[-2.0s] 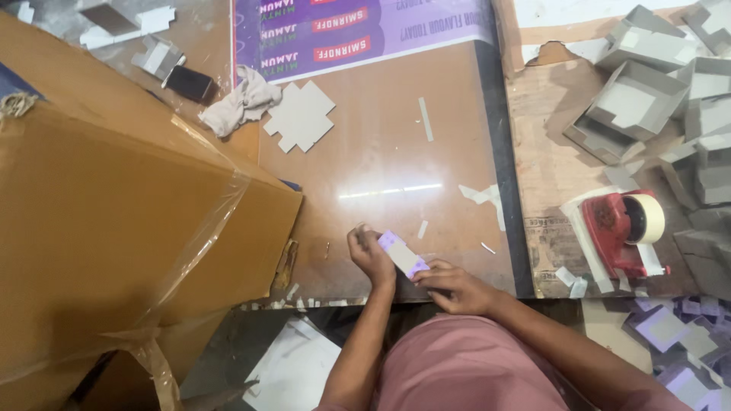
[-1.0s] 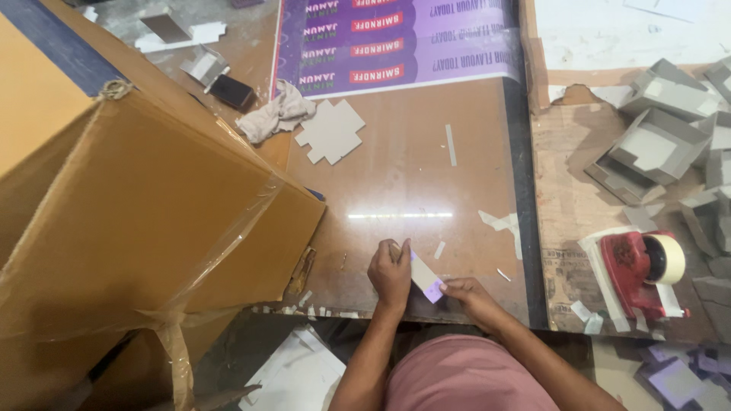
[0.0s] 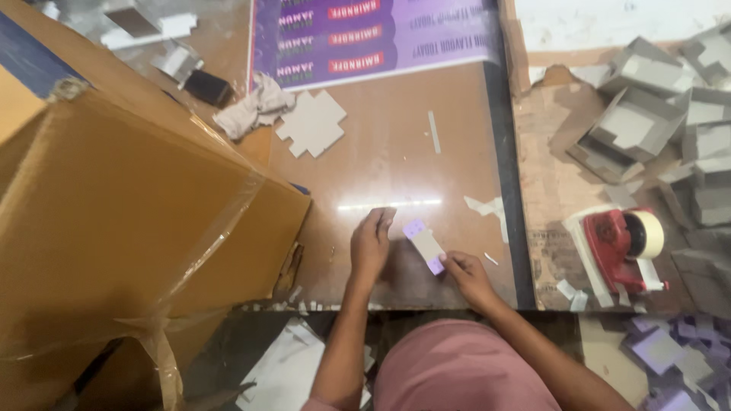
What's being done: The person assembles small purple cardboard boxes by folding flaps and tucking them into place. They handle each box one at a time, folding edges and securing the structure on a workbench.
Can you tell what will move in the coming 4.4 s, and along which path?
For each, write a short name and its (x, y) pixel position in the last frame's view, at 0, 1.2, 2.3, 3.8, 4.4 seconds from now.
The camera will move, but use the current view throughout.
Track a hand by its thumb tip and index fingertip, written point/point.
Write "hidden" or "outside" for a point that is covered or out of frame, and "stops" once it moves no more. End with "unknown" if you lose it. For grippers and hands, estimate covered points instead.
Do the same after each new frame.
flat wooden creasing stick: (385, 219) hidden hidden (372, 229) (397, 236)
left hand: (385, 222)/(386, 214) (408, 249)/(419, 240) (434, 278)/(440, 265) (375, 227)/(375, 224) (418, 234)/(412, 232)
right hand: (444, 261)/(436, 271) (432, 274)/(428, 265) (438, 277)/(430, 274) (452, 264)/(444, 260) (451, 254)/(443, 257)

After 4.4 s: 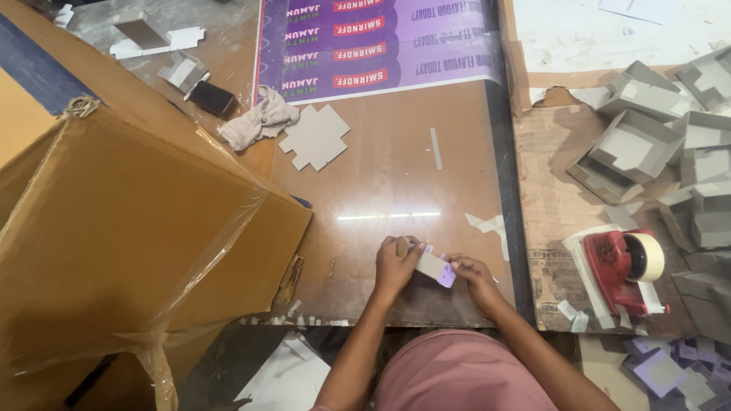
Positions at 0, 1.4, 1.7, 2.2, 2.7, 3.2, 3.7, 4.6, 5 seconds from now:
small purple cardboard box: (434, 268) (439, 262) (419, 249) (433, 254) (437, 243) (439, 245) (442, 245) stops
flat wooden creasing stick: (402, 247) (407, 240) (438, 276) (424, 247) (406, 267) (417, 232) (423, 230) (428, 227) (429, 226)
left hand: (423, 245)/(417, 242) (426, 239)/(417, 241) (446, 274)/(441, 257) (427, 240)/(424, 237) (402, 242)/(410, 241) (415, 241)/(416, 217) (417, 240)/(423, 216) stops
right hand: (455, 265)/(447, 269) (460, 259)/(460, 260) (457, 279)/(446, 258) (444, 273)/(440, 269) (458, 258)/(450, 257) (457, 256)/(447, 256) (459, 256)/(449, 255) (462, 252)/(453, 252) (462, 249)/(452, 253)

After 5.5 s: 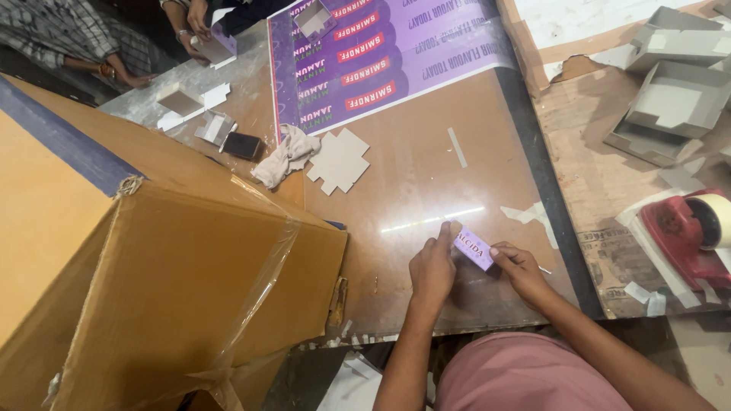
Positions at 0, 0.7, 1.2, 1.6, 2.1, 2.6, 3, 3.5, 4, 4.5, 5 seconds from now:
small purple cardboard box: (474, 249) (473, 255) (468, 255) (468, 255) (458, 249) (457, 247) (458, 248) (467, 254) (451, 250) (456, 253) (465, 258)
flat wooden creasing stick: (452, 234) (450, 238) (443, 238) (447, 242) (470, 267) (473, 264) (475, 263) (437, 242) (447, 244) (463, 270) (434, 249)
left hand: (444, 246)/(446, 224) (442, 255)/(444, 227) (441, 251)/(439, 227) (442, 256)/(441, 229) (466, 281)/(469, 253) (464, 277)/(469, 250) (465, 276)/(471, 249) (436, 255)/(442, 229) (443, 259)/(444, 232) (452, 283)/(458, 256) (431, 261)/(438, 235)
right hand: (493, 253)/(483, 258) (495, 257)/(483, 262) (491, 257)/(479, 261) (490, 256)/(477, 262) (488, 258)/(478, 266) (488, 261)/(481, 269) (488, 261)/(483, 270) (487, 259)/(477, 259) (478, 267)/(472, 269) (475, 274)/(465, 268) (479, 273)/(468, 266)

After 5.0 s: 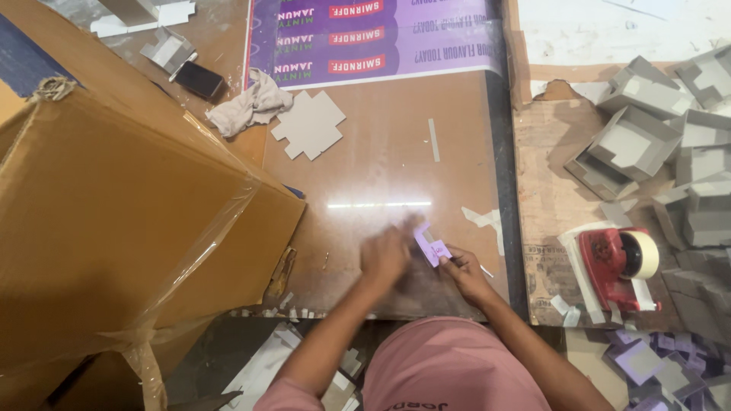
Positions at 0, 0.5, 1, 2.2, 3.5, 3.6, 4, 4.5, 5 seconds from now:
small purple cardboard box: (431, 243) (429, 235) (432, 235) (440, 233) (439, 232) (443, 232) (440, 229) (438, 231) (439, 234)
flat wooden creasing stick: (407, 228) (424, 235) (424, 227) (434, 233) (434, 232) (438, 231) (441, 239) (416, 206) (420, 212)
left hand: (401, 240)/(413, 216) (419, 248)/(428, 224) (417, 244)/(426, 218) (426, 241)/(433, 223) (422, 242)/(436, 223) (426, 240)/(438, 221) (432, 247)/(445, 228) (415, 215)/(414, 195) (419, 223)/(421, 204)
right hand: (441, 259)/(432, 251) (444, 256)/(433, 249) (444, 255)/(435, 249) (445, 267)/(436, 256) (446, 260)/(443, 240) (447, 258)/(444, 243) (449, 253)/(442, 250) stops

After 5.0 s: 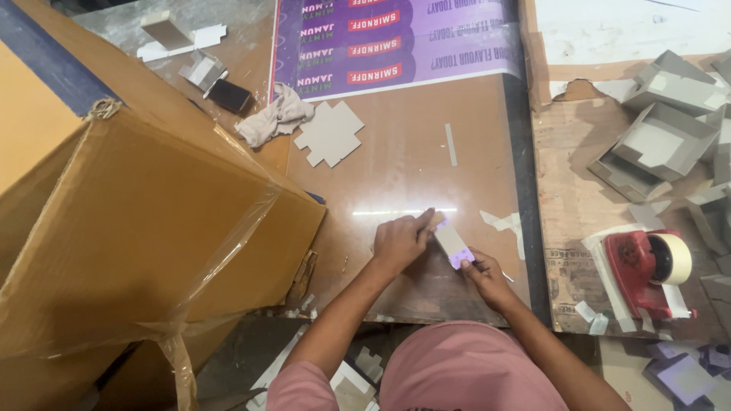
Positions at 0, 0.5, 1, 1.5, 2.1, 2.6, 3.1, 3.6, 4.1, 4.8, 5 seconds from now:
small purple cardboard box: (452, 243) (458, 232) (471, 213) (471, 218) (461, 225) (453, 246) (453, 258) (480, 276) (672, 392) hidden hidden
small purple cardboard box: hidden hidden hidden hidden hidden hidden (407, 203) (407, 203) (407, 203) (407, 203) (392, 206)
flat wooden creasing stick: (432, 221) (445, 244) (429, 186) (423, 208) (449, 241) (432, 265) (444, 261) (450, 255) (389, 211) (355, 222) (344, 232)
left hand: (431, 232)/(433, 213) (438, 247)/(451, 233) (447, 188)/(459, 181) (437, 216)/(450, 217) (449, 256)/(453, 238) (448, 277)/(465, 269) (469, 254)/(476, 246) (464, 253)/(479, 232) (387, 223)/(389, 209) (356, 230)/(352, 217) (349, 237)/(337, 219)
right hand: (462, 262)/(453, 256) (473, 247)/(464, 241) (459, 246)/(512, 203) (463, 251)/(503, 209) (454, 258)/(500, 225) (463, 287)/(483, 228) (466, 292)/(488, 232) (485, 311)/(507, 253) (576, 373)/(626, 348) (404, 248)/(406, 226) (365, 232)/(376, 221)

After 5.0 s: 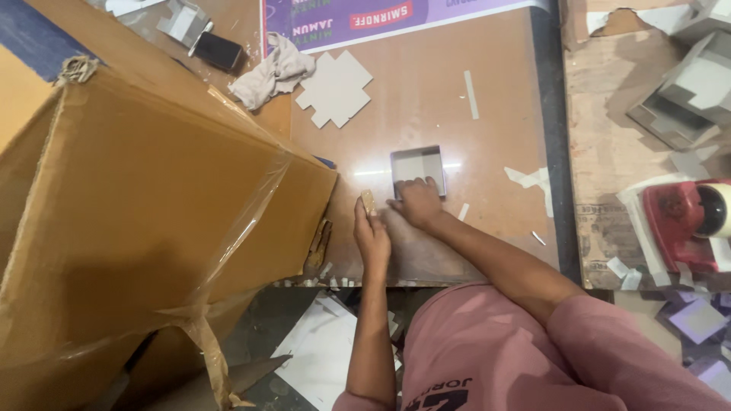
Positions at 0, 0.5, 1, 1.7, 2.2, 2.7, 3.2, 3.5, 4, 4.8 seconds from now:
small purple cardboard box: (417, 172) (449, 206) (449, 203) (441, 206) (444, 210) (449, 210) (443, 208) (447, 214) (451, 218) (444, 205)
flat wooden creasing stick: (368, 204) (422, 192) (437, 186) (450, 206) (457, 216) (430, 190) (414, 190) (425, 196) (438, 207) (465, 229)
left hand: (373, 211)/(360, 191) (414, 208)/(420, 183) (435, 208)/(443, 181) (444, 222)/(451, 199) (445, 226)/(455, 201) (423, 204)/(428, 180) (411, 204)/(415, 182) (425, 206)/(421, 188) (442, 215)/(434, 199) (460, 238)/(464, 220)
right hand: (389, 203)/(400, 190) (467, 220)/(461, 222) (469, 213)/(463, 221) (463, 228)/(455, 219) (465, 223)/(457, 224) (468, 220)/(460, 224) (470, 222)/(460, 221) (468, 224)/(457, 221) (476, 232)/(465, 225) (462, 233)/(460, 236)

